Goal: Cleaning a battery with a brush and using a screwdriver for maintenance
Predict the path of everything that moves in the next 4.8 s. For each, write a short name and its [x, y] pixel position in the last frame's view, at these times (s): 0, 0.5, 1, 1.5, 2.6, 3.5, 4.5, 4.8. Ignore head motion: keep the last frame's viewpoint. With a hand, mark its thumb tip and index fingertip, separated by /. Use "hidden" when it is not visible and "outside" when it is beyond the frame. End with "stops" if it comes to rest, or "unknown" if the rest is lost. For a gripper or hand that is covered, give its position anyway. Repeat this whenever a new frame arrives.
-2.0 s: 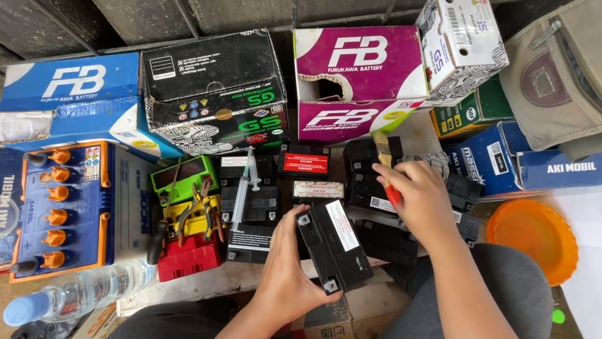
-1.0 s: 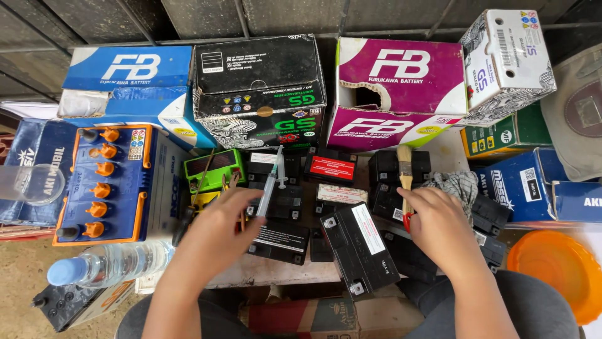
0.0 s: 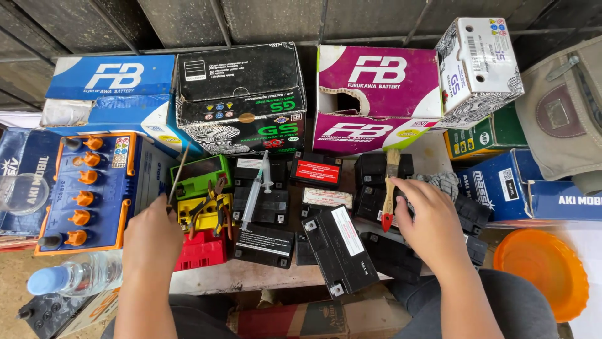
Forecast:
small black battery with white label: [340, 250] [340, 250] [340, 250] [345, 265] [329, 242] stops
screwdriver with black and orange handle: [171, 196] [175, 202] [367, 210] [480, 168] [477, 200] [471, 195] stops
left hand: [167, 216]/[162, 197] [187, 243]/[190, 214] [376, 258]/[370, 225] [327, 300]/[363, 241] [319, 239]/[325, 209] [307, 243]/[328, 214] [311, 247]/[329, 215] [311, 246]/[329, 216]
right hand: [401, 200]/[392, 180] [392, 218]/[385, 197] [393, 244]/[382, 210] [511, 198]/[502, 179] [533, 155]/[520, 155] [514, 175]/[532, 160] [521, 176]/[536, 170] [517, 174]/[531, 171]

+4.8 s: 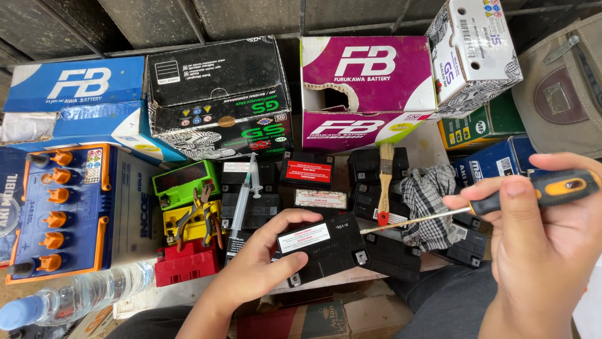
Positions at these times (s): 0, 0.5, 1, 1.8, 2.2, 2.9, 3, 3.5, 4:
left hand: [301, 256]/[319, 221] [287, 259]/[319, 221] [283, 262]/[318, 221] [288, 263]/[312, 212] [287, 263]/[312, 211] [294, 258]/[313, 213] stops
right hand: [520, 173]/[535, 169] [535, 170]/[543, 158] [518, 174]/[530, 158] [531, 181]/[542, 163] [532, 182]/[542, 161] [529, 179]/[538, 159] [533, 182]/[542, 160] [526, 185]/[539, 167] [512, 164]/[524, 154]

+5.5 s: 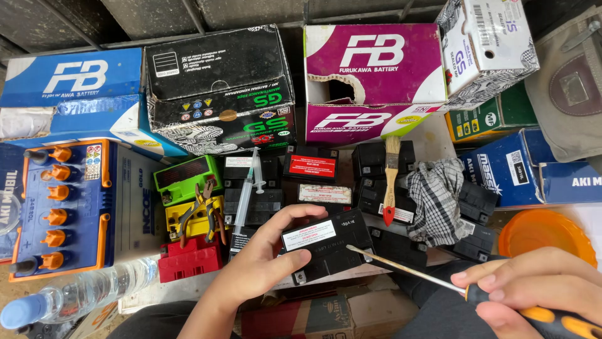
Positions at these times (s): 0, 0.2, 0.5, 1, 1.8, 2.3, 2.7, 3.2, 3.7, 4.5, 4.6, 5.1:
screwdriver with black and orange handle: [468, 293] [468, 300] [464, 316] [438, 316] [411, 315] [424, 322] [424, 320] [423, 291] [424, 316] [415, 319] [415, 319] [399, 329]
left hand: [305, 252]/[323, 214] [314, 251]/[326, 214] [315, 250]/[328, 215] [317, 253]/[331, 214] [314, 240]/[332, 213] [313, 242]/[330, 213] [313, 244]/[331, 212] [311, 243]/[330, 214] [308, 242]/[329, 214] [289, 256]/[317, 212] stops
right hand: [485, 304]/[493, 304] [484, 311]/[487, 309] outside/[495, 327] unknown

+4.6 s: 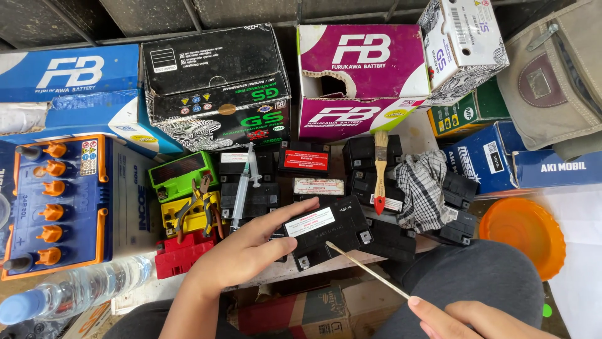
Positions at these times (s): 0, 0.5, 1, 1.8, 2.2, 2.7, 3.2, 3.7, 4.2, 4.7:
screwdriver with black and orange handle: [408, 298] [393, 307] [393, 301] [370, 262] [362, 244] [363, 159] [362, 165] [353, 166] [338, 168] [333, 168]
black battery cover strip: [329, 234] [327, 233] [328, 232] [305, 204] [286, 187] [200, 167] [229, 178] [232, 186] stops
left hand: [291, 242]/[315, 202] [293, 245]/[316, 204] [293, 242]/[317, 203] [294, 223]/[304, 210] [281, 207]/[283, 178] [193, 198]/[200, 182] [217, 210]/[223, 177] [223, 210]/[225, 186] [229, 202]/[223, 179] [321, 250]/[321, 235]
right hand: outside/[411, 296] [400, 328]/[385, 298] [410, 320]/[396, 295] [380, 283]/[370, 259] [371, 262]/[362, 241] [379, 179]/[369, 161] [374, 183]/[369, 162] [366, 185]/[361, 166] [347, 185]/[342, 170] [345, 186]/[339, 170]

